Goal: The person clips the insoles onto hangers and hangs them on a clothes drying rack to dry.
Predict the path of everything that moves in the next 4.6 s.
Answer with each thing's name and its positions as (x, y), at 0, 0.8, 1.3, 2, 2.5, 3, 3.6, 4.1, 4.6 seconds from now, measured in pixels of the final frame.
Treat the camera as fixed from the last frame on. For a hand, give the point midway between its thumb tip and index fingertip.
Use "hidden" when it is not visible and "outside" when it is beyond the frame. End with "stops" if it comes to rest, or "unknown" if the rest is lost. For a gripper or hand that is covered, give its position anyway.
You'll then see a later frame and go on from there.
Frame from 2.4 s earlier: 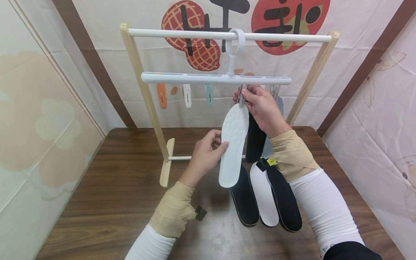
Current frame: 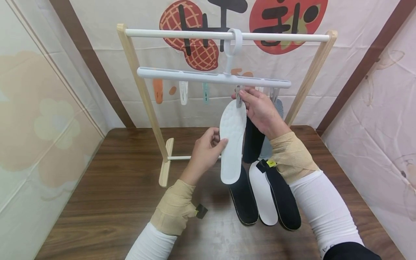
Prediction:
white textured insole: (233, 141) (230, 139) (228, 137) (229, 136) (230, 136) (230, 133) (233, 128) stops
left hand: (217, 137) (215, 140) (212, 143) (212, 145) (212, 146) (211, 149) (213, 151) (213, 153) (206, 149)
right hand: (230, 89) (228, 96) (228, 102) (228, 108) (230, 114) (231, 119) (233, 125) (236, 129) (238, 135)

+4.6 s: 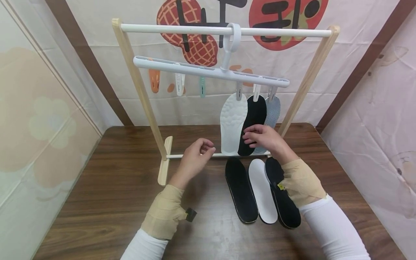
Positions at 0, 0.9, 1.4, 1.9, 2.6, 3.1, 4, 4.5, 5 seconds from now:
left hand: (205, 147) (190, 137) (177, 129) (166, 119) (153, 105) (147, 97) (150, 94) (154, 83) (153, 81)
right hand: (237, 133) (241, 143) (242, 147) (246, 153) (253, 158) (256, 164) (266, 172) (271, 174) (275, 178)

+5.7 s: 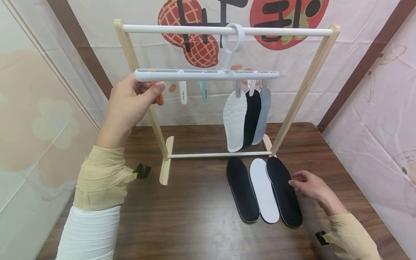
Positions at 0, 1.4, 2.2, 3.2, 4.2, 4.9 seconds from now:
black insole: (284, 193) (284, 192) (284, 188) (277, 184) (264, 181) (259, 179)
left hand: (155, 83) (155, 85) (156, 86) (159, 91) stops
right hand: (283, 178) (282, 188) (282, 184) (274, 180) (262, 177) (257, 176)

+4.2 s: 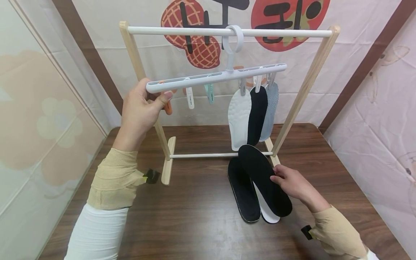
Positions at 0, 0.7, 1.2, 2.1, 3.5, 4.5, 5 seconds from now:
black insole: (265, 181) (259, 179) (254, 178) (246, 175) (231, 170) (222, 167) (217, 165)
right hand: (263, 177) (257, 176) (253, 175) (245, 172) (231, 167) (223, 164) (219, 163)

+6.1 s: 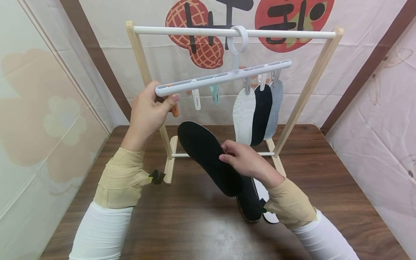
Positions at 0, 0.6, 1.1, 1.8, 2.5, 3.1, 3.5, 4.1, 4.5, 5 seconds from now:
black insole: (210, 158) (205, 156) (203, 155) (200, 152) (198, 151) (196, 149) (195, 149) (193, 150) (191, 151) (188, 151)
right hand: (212, 156) (208, 155) (206, 154) (203, 152) (201, 151) (199, 149) (197, 149) (195, 151) (193, 154) (190, 155)

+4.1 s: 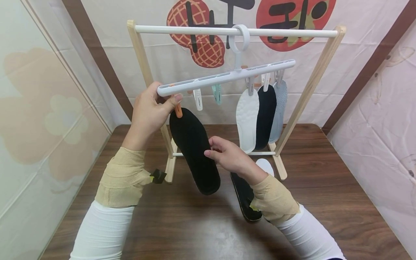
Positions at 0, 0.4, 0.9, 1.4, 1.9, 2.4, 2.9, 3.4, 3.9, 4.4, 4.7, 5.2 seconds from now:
black insole: (195, 151) (193, 152) (191, 152) (188, 148) (186, 144) (181, 137) stops
left hand: (168, 97) (169, 97) (169, 98) (170, 97) (171, 98) (171, 97) (172, 97) (169, 99) (166, 104) (164, 110) (161, 116) (159, 123)
right hand: (197, 152) (195, 155) (192, 156) (192, 156) (193, 157) (196, 157) (201, 157) (214, 157) (222, 159) (232, 162) (237, 164) (243, 169)

